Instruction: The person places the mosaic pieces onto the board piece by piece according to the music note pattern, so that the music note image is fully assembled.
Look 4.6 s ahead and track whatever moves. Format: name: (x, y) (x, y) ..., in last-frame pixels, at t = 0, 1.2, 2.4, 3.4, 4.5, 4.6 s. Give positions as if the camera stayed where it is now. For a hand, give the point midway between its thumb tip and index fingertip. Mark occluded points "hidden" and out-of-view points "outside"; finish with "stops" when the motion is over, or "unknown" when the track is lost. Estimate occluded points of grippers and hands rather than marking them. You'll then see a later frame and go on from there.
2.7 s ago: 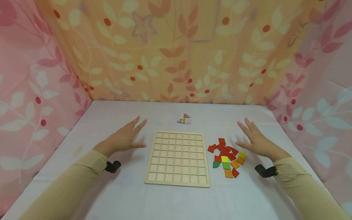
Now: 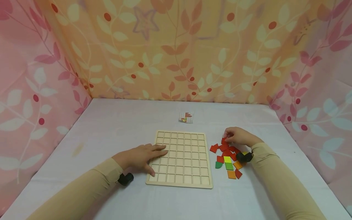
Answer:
red square tile: (224, 141) (184, 133) (180, 136) stops
right hand: (225, 141) (185, 132) (181, 135) (204, 134) (216, 148) (217, 147)

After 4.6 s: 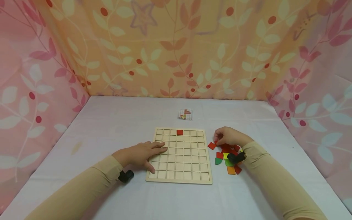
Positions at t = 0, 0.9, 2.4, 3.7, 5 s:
red triangle tile: (216, 143) (200, 133) (185, 132) stops
right hand: (216, 143) (200, 132) (186, 133) (192, 129) (212, 146)

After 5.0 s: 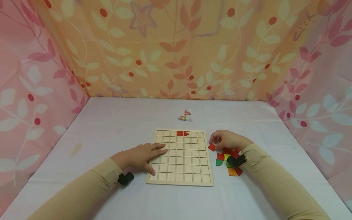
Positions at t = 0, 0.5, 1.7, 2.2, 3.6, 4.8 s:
red square tile: (212, 147) (213, 147) (189, 137) (180, 138) stops
right hand: (213, 147) (214, 148) (190, 136) (182, 136) (187, 137) (223, 146)

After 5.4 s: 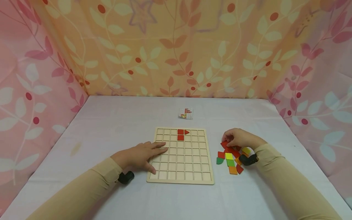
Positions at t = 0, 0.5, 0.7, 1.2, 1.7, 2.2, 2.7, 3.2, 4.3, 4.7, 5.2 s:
red square tile: (224, 144) (225, 144) (221, 141) (203, 134) (189, 136) stops
right hand: (224, 146) (225, 145) (222, 142) (203, 134) (190, 135) (189, 137) (189, 138) (194, 135) (227, 141) stops

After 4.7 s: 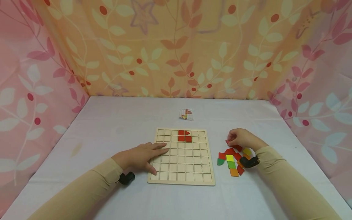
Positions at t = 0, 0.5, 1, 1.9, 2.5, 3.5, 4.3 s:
red triangle tile: (228, 142) (227, 142) (224, 140) (199, 136) (195, 138) stops
right hand: (228, 144) (228, 144) (225, 141) (200, 137) (195, 140) (197, 140) (220, 146)

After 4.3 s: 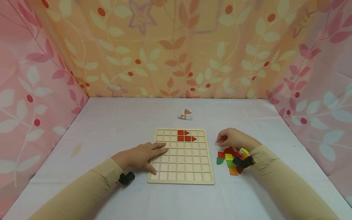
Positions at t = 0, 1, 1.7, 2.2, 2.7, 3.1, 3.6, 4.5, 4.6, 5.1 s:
red square tile: (221, 155) (221, 155) (211, 147) (192, 141) (182, 143) stops
right hand: (219, 146) (223, 156) (211, 147) (192, 141) (183, 142) (181, 143) (181, 144) (178, 146) (177, 146) (180, 146)

